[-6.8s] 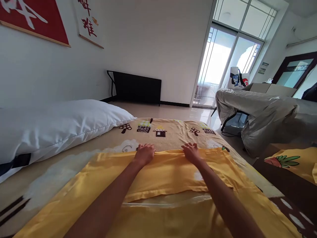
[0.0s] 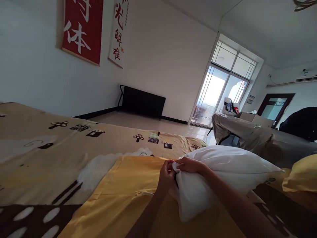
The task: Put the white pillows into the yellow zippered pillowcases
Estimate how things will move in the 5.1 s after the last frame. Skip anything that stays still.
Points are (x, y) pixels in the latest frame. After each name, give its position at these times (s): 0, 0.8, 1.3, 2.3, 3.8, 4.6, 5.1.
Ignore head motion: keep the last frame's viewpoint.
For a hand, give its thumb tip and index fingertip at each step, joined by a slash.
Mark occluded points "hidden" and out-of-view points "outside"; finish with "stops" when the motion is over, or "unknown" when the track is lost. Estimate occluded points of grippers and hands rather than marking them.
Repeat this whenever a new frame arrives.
white pillow: (223, 172) (244, 181) (241, 181) (235, 181) (235, 185) (237, 186) (238, 186)
left hand: (176, 168)/(174, 163) (206, 185)/(201, 193) (207, 188)/(204, 194) (195, 185)/(189, 189) (186, 197)/(187, 196) (188, 199)/(189, 203) (184, 189)/(184, 194)
right hand: (178, 168)/(177, 171) (225, 154)/(230, 163) (219, 160)/(221, 167) (222, 154)/(224, 163) (210, 162)/(214, 171) stops

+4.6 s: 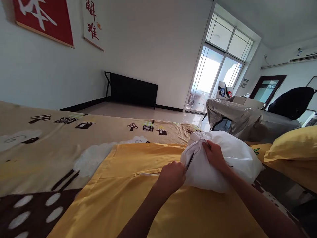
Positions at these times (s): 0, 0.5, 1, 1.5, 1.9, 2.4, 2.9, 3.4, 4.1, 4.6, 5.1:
white pillow: (223, 160) (224, 159) (224, 160) (222, 157) (222, 158) (221, 160) (225, 161) (225, 162) (219, 156) (217, 156) (219, 158)
left hand: (179, 175)/(181, 178) (176, 167)/(177, 171) (177, 171)/(180, 172) (178, 166)/(177, 167) (179, 166)/(174, 171) (179, 174)/(176, 181) (175, 174)/(172, 179) (179, 176)/(180, 169) (184, 155)/(184, 159) (178, 152)/(177, 158) (182, 153)/(180, 161)
right hand: (203, 142)/(206, 150) (201, 141)/(205, 148) (202, 141)/(205, 149) (200, 140)/(203, 147) (201, 141)/(203, 148) (200, 143)/(203, 150) (210, 142)/(211, 149) (202, 146)/(197, 145) (199, 166)/(193, 147) (184, 150)/(181, 139) (183, 154)/(186, 156)

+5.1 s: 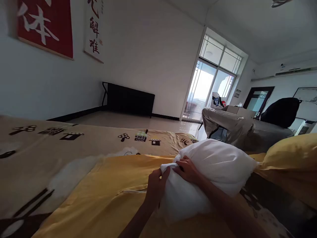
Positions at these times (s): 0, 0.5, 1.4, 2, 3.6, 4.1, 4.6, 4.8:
white pillow: (211, 172) (225, 154) (219, 176) (224, 176) (216, 173) (216, 172) (215, 171) (215, 169)
yellow zippered pillowcase: (141, 200) (141, 200) (127, 215) (136, 219) (136, 219) (158, 189) (126, 180) (131, 175)
left hand: (171, 168)/(169, 177) (167, 183)/(168, 186) (170, 212)/(170, 212) (175, 179)/(171, 187) (156, 177)/(152, 181) (168, 208)/(165, 201) (140, 200)/(142, 208) (132, 185)/(134, 187)
right hand: (174, 169)/(177, 171) (227, 124)/(232, 135) (172, 161)/(175, 167) (183, 164)/(185, 168) (174, 174)/(171, 173) unknown

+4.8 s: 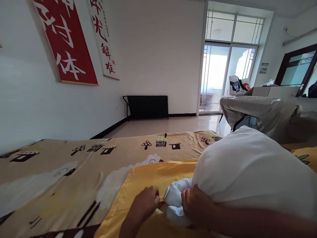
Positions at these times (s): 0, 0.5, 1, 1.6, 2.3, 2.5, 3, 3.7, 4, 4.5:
white pillow: (250, 175) (258, 182) (258, 178) (248, 176) (251, 178) (246, 193) (263, 186) (255, 183) (263, 188) (260, 178)
yellow zippered pillowcase: (156, 188) (146, 213) outside outside outside outside outside outside outside outside
left hand: (158, 200)/(161, 200) (175, 184)/(176, 180) (176, 170)/(176, 171) (170, 170)/(171, 172) (175, 174)/(177, 176) (178, 184)/(179, 188) (181, 161)/(178, 160) (183, 165)/(183, 160) (181, 170)/(182, 166) (175, 185)/(178, 171)
right hand: (188, 202)/(189, 203) (185, 227)/(187, 232) (184, 210)/(185, 208) (178, 181)/(177, 181) (184, 196)/(178, 187) (197, 162)/(185, 146) (200, 182)/(198, 181) (196, 153)/(194, 153) (197, 164)/(197, 159) (207, 191)/(198, 188)

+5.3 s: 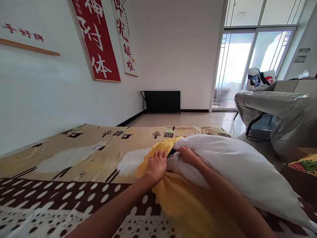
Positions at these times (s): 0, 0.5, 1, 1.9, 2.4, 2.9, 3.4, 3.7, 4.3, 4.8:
white pillow: (240, 173) (239, 180) (230, 176) (209, 175) (209, 175) (200, 172) (195, 171) (200, 171) stops
yellow zippered pillowcase: (188, 202) (185, 199) (175, 188) (181, 195) (180, 195) (181, 186) stops
left hand: (160, 160)/(163, 154) (182, 167)/(185, 154) (142, 171)/(140, 174) (147, 169)/(150, 171) (134, 164)/(138, 169) (149, 172)/(147, 174) (147, 168)/(147, 170) (149, 172)/(148, 175) (146, 173)/(147, 176) (146, 177)/(146, 177)
right hand: (183, 157)/(177, 155) (173, 156)/(171, 160) (185, 167)/(182, 170) (211, 192)/(216, 197) (150, 170)/(149, 171) (156, 175)/(153, 177) (153, 172)/(152, 175) (162, 159)/(164, 163) (154, 177)/(152, 176) (154, 176)/(155, 178)

